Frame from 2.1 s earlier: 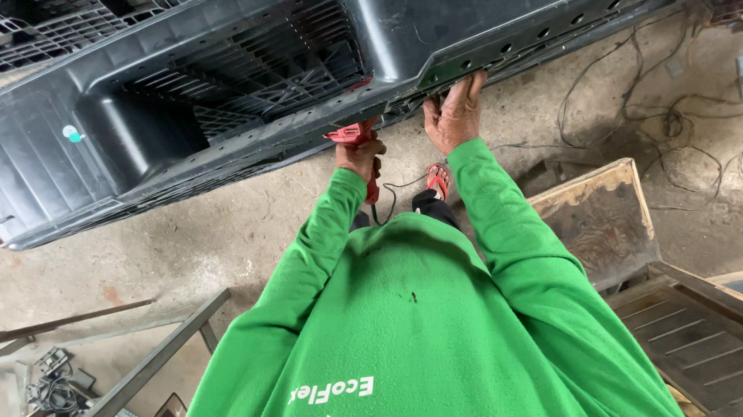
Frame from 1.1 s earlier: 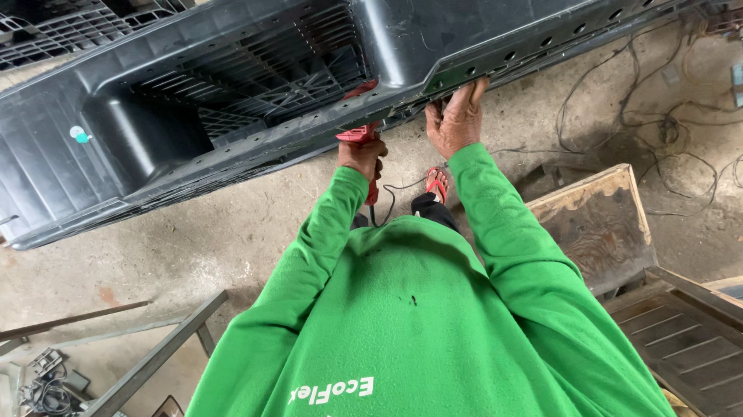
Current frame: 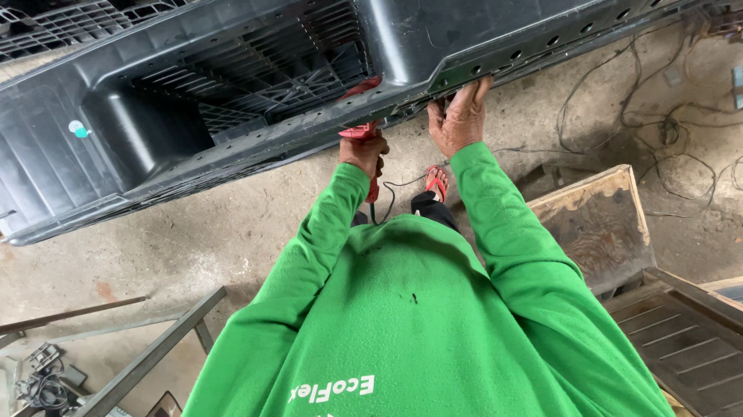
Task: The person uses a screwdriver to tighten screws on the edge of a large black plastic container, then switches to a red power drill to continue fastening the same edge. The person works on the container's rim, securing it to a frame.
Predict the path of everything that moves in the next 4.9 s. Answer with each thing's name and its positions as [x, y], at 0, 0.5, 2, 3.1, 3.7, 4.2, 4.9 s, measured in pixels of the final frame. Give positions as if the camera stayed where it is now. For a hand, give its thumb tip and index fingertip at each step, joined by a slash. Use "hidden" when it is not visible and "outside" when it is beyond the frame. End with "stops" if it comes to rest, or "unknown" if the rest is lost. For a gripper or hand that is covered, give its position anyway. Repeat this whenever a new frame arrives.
red power drill: [361, 132] [361, 132] [363, 131] [366, 135] [399, 147] [395, 153] [402, 155]
left hand: [386, 144]/[382, 139] [385, 143]/[383, 138] [387, 144]/[384, 143] [392, 154]/[390, 153] [422, 173]/[408, 159] [415, 183]/[405, 173] [417, 185]/[397, 169]

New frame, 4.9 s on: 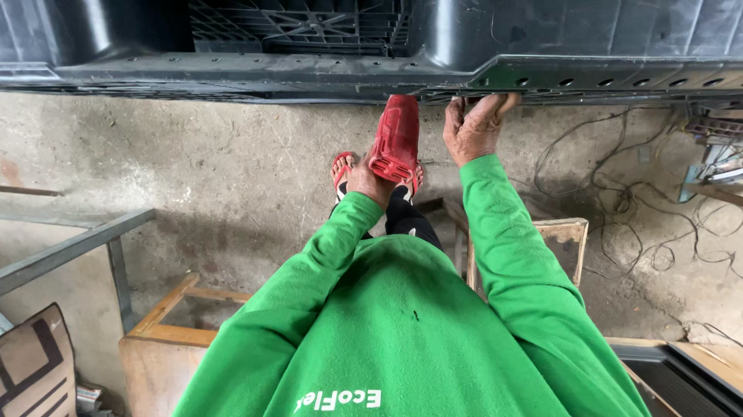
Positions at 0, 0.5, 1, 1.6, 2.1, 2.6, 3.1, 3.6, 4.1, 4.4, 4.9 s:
red power drill: [395, 139] [395, 135] [391, 130] [387, 130] [381, 125] [380, 125] [380, 123] [378, 123] [368, 121] stops
left hand: [399, 174]/[385, 151] [401, 168]/[387, 148] [399, 168]/[391, 155] [393, 160]/[395, 148] [394, 156]/[390, 155] [384, 147]/[384, 139] [384, 143]/[378, 136] [396, 153]/[391, 143] [390, 150]/[384, 142] stops

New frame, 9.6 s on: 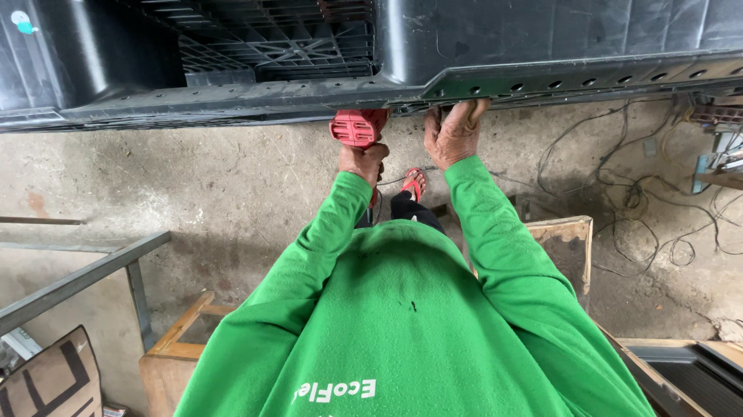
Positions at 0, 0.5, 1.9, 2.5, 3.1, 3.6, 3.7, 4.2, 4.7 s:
left hand: [384, 151]/[380, 145] [383, 149]/[379, 145] [383, 150]/[379, 147] [385, 159]/[383, 158] [382, 169]/[378, 162] [390, 167]/[388, 167] [390, 167]/[388, 168] [389, 167]/[384, 162] [385, 166]/[382, 165]

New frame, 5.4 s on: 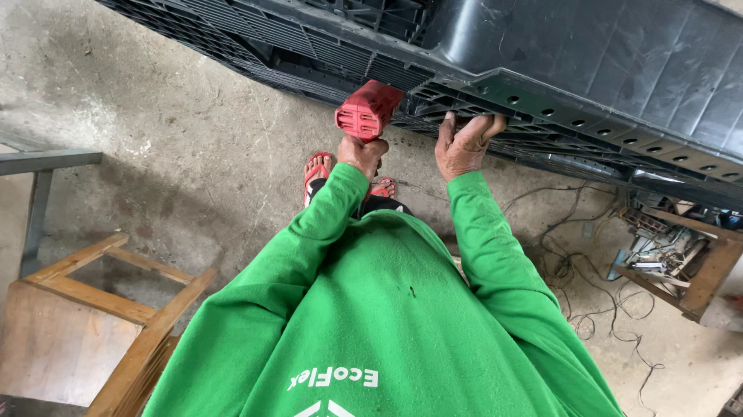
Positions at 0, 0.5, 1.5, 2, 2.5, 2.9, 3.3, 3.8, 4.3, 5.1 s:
red power drill: [368, 112] [367, 110] [354, 96] [369, 113] [371, 130] [379, 132] [381, 136] [386, 136] [384, 135] [375, 136]
left hand: [383, 145]/[379, 146] [384, 142]/[381, 143] [362, 131]/[363, 118] [365, 144]/[367, 133] [376, 123]/[378, 110] [449, 63]/[450, 34] [441, 63]/[445, 37] stops
right hand: [450, 115]/[482, 100] [449, 117]/[479, 105] [398, 148]/[437, 130] [345, 141]/[378, 118] [359, 163]/[383, 139] [370, 172]/[389, 142] [373, 178]/[392, 148] [377, 177]/[394, 149] [377, 176]/[394, 148] [369, 177]/[385, 147]

